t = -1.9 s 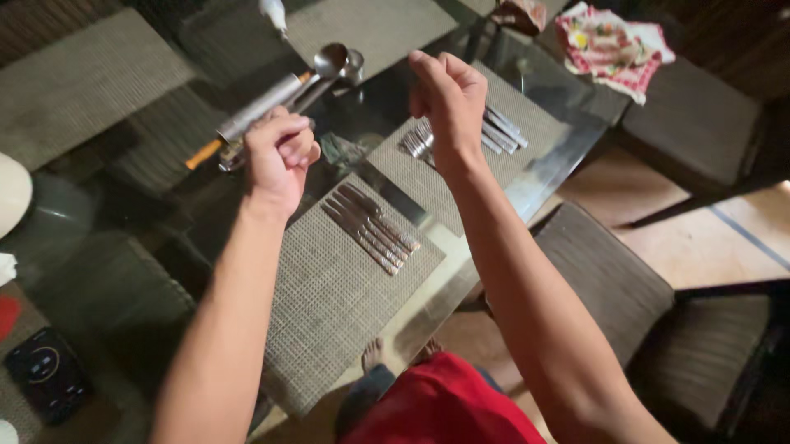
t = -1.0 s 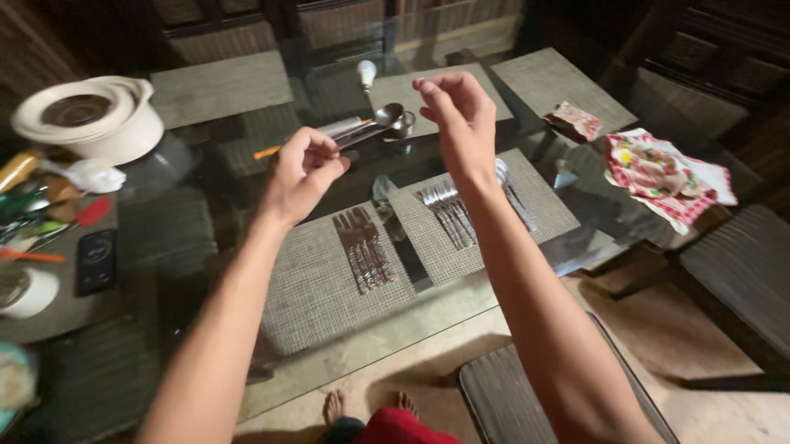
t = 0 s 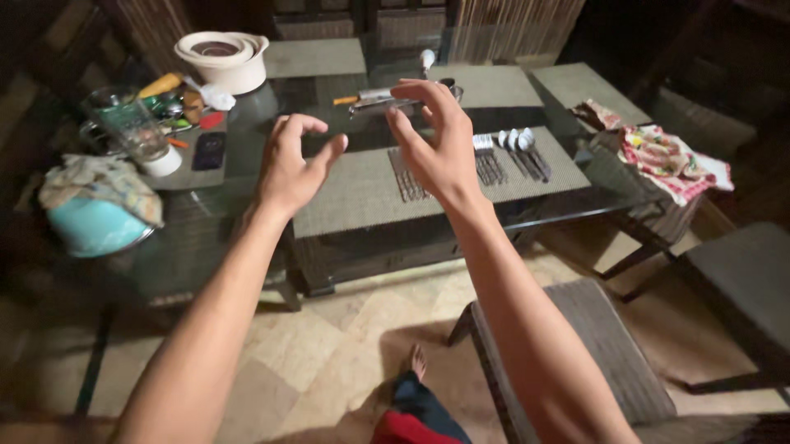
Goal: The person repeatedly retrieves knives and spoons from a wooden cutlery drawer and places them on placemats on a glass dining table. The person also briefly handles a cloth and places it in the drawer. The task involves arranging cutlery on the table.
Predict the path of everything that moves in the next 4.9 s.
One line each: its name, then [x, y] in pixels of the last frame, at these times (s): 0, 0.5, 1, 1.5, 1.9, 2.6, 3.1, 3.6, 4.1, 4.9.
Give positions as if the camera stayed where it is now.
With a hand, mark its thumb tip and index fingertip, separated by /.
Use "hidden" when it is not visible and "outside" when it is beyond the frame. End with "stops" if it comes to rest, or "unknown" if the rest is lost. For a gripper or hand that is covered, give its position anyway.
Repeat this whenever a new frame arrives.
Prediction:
left hand: [342, 142]/[319, 129] [218, 232]/[241, 241] outside unknown
right hand: [393, 114]/[396, 91] [407, 206]/[395, 184] [655, 443]/outside unknown

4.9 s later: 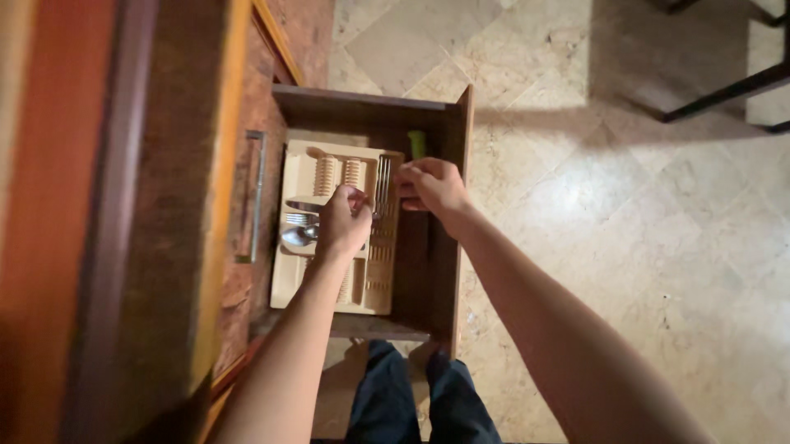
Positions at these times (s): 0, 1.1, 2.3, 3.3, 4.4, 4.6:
steel table knife with patterned handle: [381, 197] [381, 192] [453, 155] outside hidden hidden
left hand: [370, 200]/[363, 196] [377, 210]/[373, 194] [417, 170]/[404, 169] [714, 9]/[702, 3] unknown
right hand: [405, 168]/[401, 172] [385, 199]/[388, 193] [476, 141]/[467, 147] outside unknown

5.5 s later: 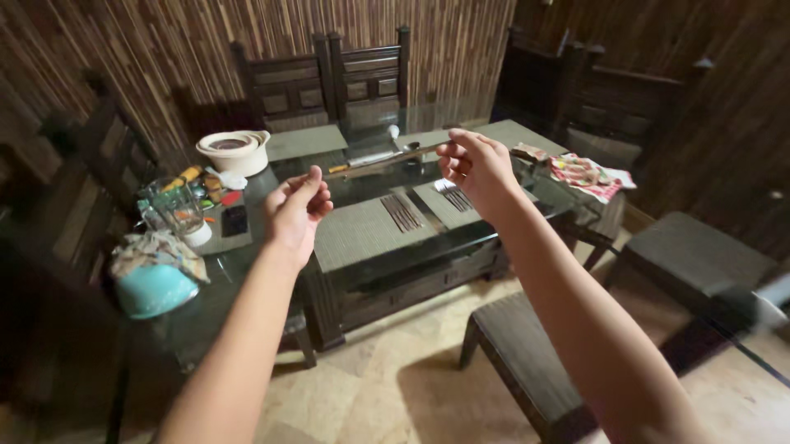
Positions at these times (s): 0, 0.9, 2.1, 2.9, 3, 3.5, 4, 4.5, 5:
steel table knife with patterned handle: [383, 162] [379, 118] [407, 205] [411, 221] [410, 223] [410, 221] [406, 211] stops
left hand: [316, 171]/[316, 180] [336, 111]/[337, 115] [391, 190]/[387, 189] [397, 208]/[395, 206] [397, 209]/[395, 208] [397, 210]/[394, 208] [395, 189]/[393, 187] [393, 153]/[388, 157] [378, 135]/[368, 143]
right hand: [458, 133]/[453, 136] [429, 111]/[419, 115] [427, 215]/[426, 217] [424, 235]/[423, 237] [424, 236]/[426, 239] [424, 229]/[424, 231] [432, 202]/[433, 207] [441, 144]/[446, 150] [453, 120]/[460, 131]

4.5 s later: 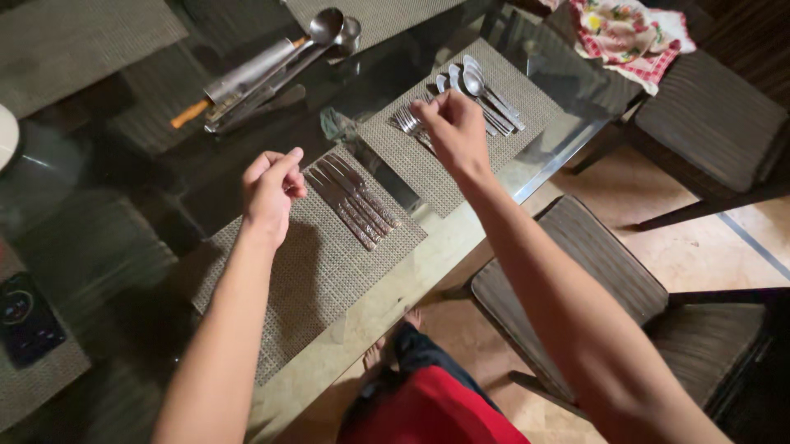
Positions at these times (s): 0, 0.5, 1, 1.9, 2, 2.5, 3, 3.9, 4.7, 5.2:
left hand: [296, 152]/[287, 167] [232, 169]/[212, 202] [250, 219]/[226, 217] outside outside outside unknown
right hand: [418, 103]/[434, 118] [468, 70]/[496, 107] [428, 83]/[442, 94] outside outside unknown

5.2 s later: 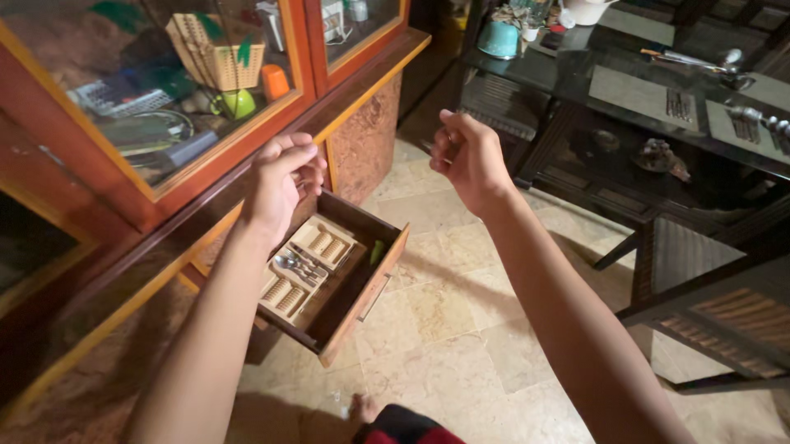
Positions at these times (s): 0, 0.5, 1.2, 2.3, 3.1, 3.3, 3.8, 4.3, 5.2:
steel table knife with patterned handle: hidden hidden hidden [370, 251] [366, 259] [365, 259] [364, 258] [375, 250] [430, 206]
left hand: [309, 149]/[309, 140] [261, 165]/[260, 161] [315, 186]/[313, 185] [365, 249]/[363, 248] [360, 265]/[360, 260] [357, 264]/[360, 260] [353, 269]/[362, 257] [362, 265]/[360, 265] [403, 200]/[403, 198]
right hand: [448, 113]/[462, 138] [353, 109]/[358, 122] [357, 156]/[351, 170] [381, 238]/[375, 247] [369, 266]/[367, 268] [366, 268]/[363, 268] [362, 263]/[365, 265] [379, 244]/[375, 250] [465, 211]/[462, 214]

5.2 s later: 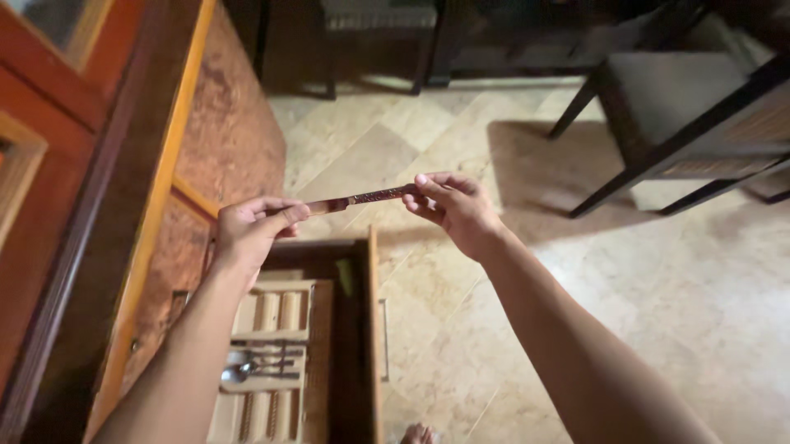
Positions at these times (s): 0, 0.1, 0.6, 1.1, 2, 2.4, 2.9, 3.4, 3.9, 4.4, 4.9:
steel table knife with patterned handle: [355, 200] [378, 184] [516, 107] outside outside outside outside outside outside outside outside
left hand: [300, 210]/[299, 206] [314, 189]/[311, 187] [427, 80]/[429, 79] outside outside outside outside outside outside outside outside
right hand: [424, 178]/[419, 185] [454, 168]/[446, 171] [631, 130]/[622, 108] outside outside outside outside outside outside outside outside

